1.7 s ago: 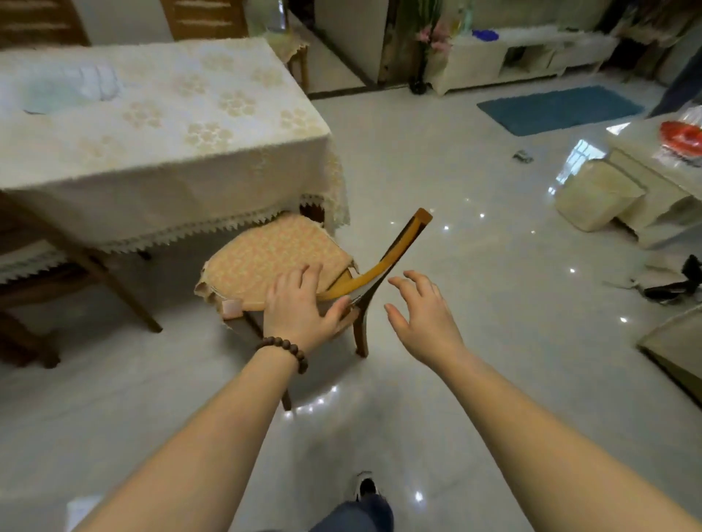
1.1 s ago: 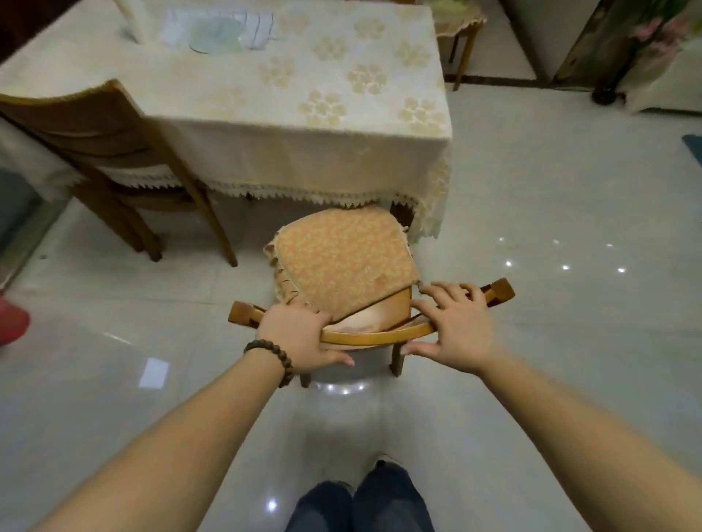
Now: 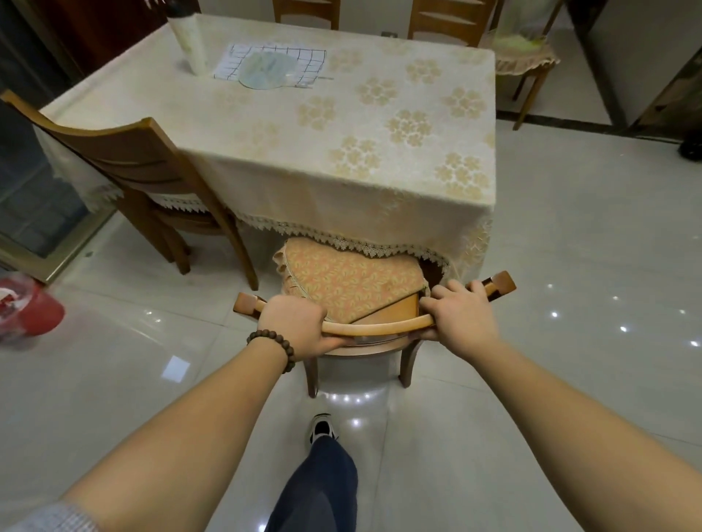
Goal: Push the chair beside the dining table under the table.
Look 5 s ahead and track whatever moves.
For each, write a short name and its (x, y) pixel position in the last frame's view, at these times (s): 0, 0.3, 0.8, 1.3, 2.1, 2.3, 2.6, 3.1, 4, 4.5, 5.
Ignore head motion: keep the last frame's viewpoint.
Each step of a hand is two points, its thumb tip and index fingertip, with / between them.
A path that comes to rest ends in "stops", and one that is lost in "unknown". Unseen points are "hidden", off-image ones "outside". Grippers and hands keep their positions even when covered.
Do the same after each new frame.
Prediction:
wooden chair with peach cushion: (367, 318) (360, 294) (366, 264) (362, 258) (356, 256) (356, 250) (354, 247) (354, 232) (356, 221) stops
left hand: (355, 339)/(314, 324) (335, 277)/(302, 267) (339, 210)/(309, 207) (338, 202)/(290, 153) (317, 189)/(281, 144) (316, 178)/(287, 140) (318, 180)/(288, 165) (321, 171)/(289, 145) (348, 170)/(338, 140) (440, 242)/(443, 205) (590, 259)/(575, 222)
right hand: (413, 337)/(429, 318) (389, 280)/(403, 266) (385, 218)/(397, 205) (377, 207)/(394, 180) (357, 206)/(387, 213) (354, 199)/(388, 201) (353, 194)/(382, 181) (360, 179)/(386, 160) (386, 186)/(415, 164) (472, 273)/(510, 262) (630, 294)/(661, 283)

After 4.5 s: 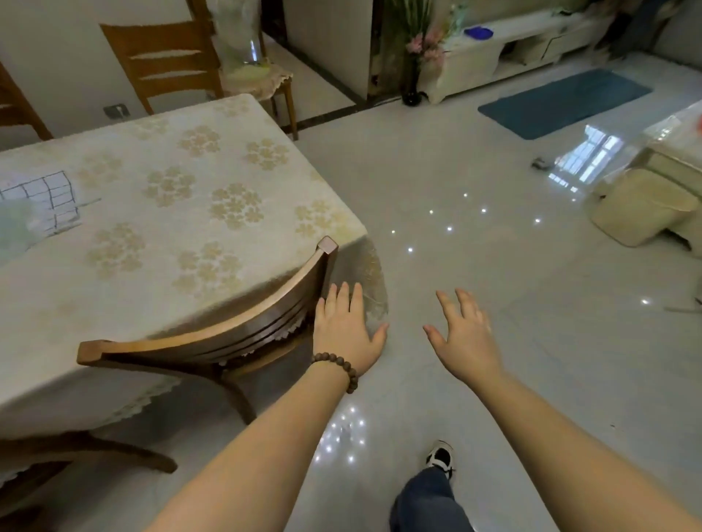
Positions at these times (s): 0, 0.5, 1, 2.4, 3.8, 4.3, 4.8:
wooden chair with peach cushion: (167, 66) (167, 66) (167, 66) (167, 66) (167, 66) (182, 68) (188, 73)
left hand: (385, 316)/(356, 278) (474, 238)/(442, 215) (451, 176)/(423, 160) (315, 26)/(295, 22) outside (179, 27)/(169, 28) (197, 32)/(182, 31)
right hand: (426, 320)/(442, 288) (510, 245)/(516, 224) (482, 177)/(481, 160) (334, 25)/(327, 18) (170, 17)/(149, 7) (161, 33)/(153, 33) (172, 41)/(168, 42)

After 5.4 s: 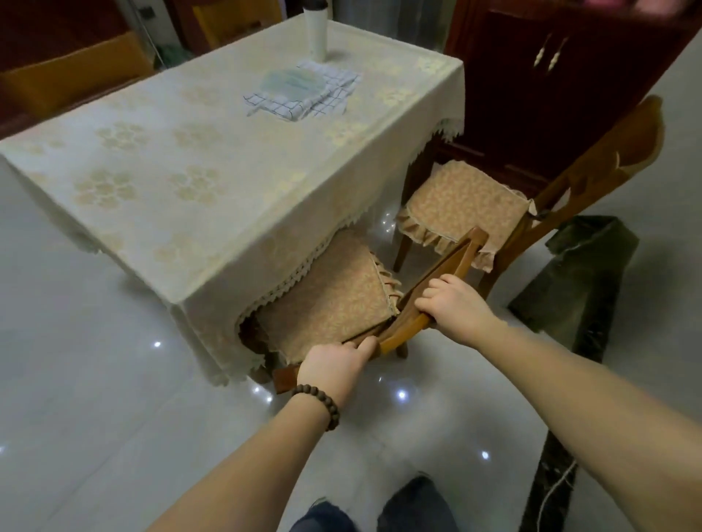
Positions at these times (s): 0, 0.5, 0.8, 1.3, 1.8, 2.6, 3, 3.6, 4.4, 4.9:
wooden chair with peach cushion: (367, 318) (358, 284) (360, 273) (361, 241) (363, 230) (349, 231) (327, 234) (326, 234) (318, 224) (447, 182)
left hand: (347, 356)/(370, 328) (366, 292)/(372, 263) (373, 267)/(375, 237) (375, 219)/(372, 205) (386, 191)/(363, 197) (339, 203)/(299, 201) (296, 204)/(262, 210) (301, 210)/(272, 229) (301, 202)/(246, 221) (305, 190)/(267, 183)
right hand: (423, 322)/(418, 312) (422, 253)/(418, 246) (420, 226)/(416, 224) (395, 181)/(383, 185) (397, 185)/(367, 168) (376, 191)/(346, 174) (346, 202)/(324, 180) (345, 206)/(322, 182) (322, 178)/(310, 163) (351, 162)/(337, 139)

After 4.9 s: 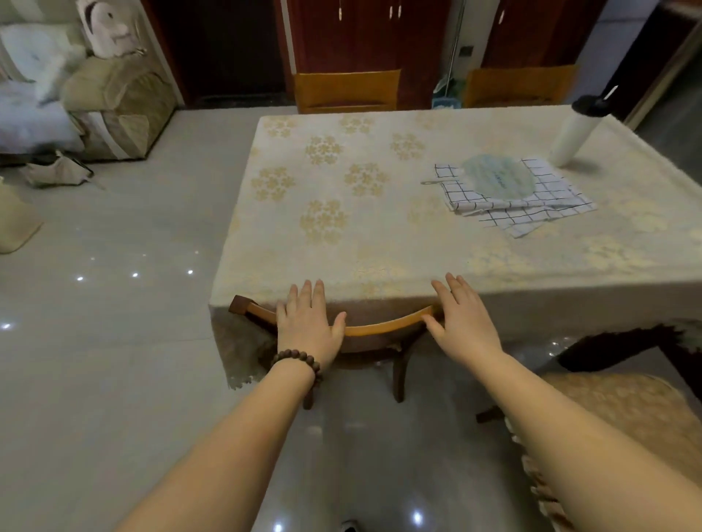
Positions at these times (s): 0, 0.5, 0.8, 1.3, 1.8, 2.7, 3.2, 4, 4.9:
wooden chair with peach cushion: (625, 439) (625, 439) (625, 439) (625, 439) (625, 439) outside outside (633, 403) (619, 333)
left hand: (342, 307)/(317, 274) (547, 394)/(530, 341) outside outside outside outside outside outside (677, 325)/(647, 291)
right hand: (425, 311)/(435, 276) (606, 429)/(644, 398) outside outside outside outside outside outside outside

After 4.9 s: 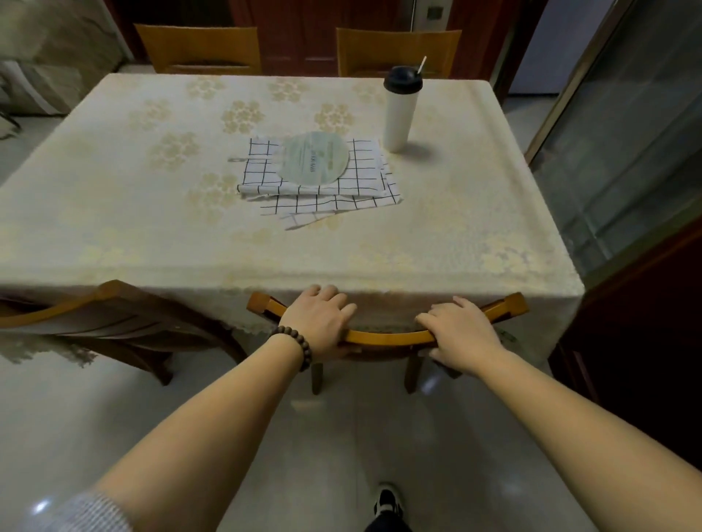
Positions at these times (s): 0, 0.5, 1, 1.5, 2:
wooden chair with peach cushion: (384, 342) (375, 346) (384, 352) (420, 341) (411, 335)
left hand: (358, 344)/(354, 302) (322, 328)/(257, 278) (330, 329)/(283, 283) (400, 314)/(355, 262) (376, 298)/(349, 262)
right hand: (415, 349)/(416, 323) (416, 349)/(444, 335) (425, 358)/(450, 340) (456, 305)/(469, 269) (443, 306)/(453, 274)

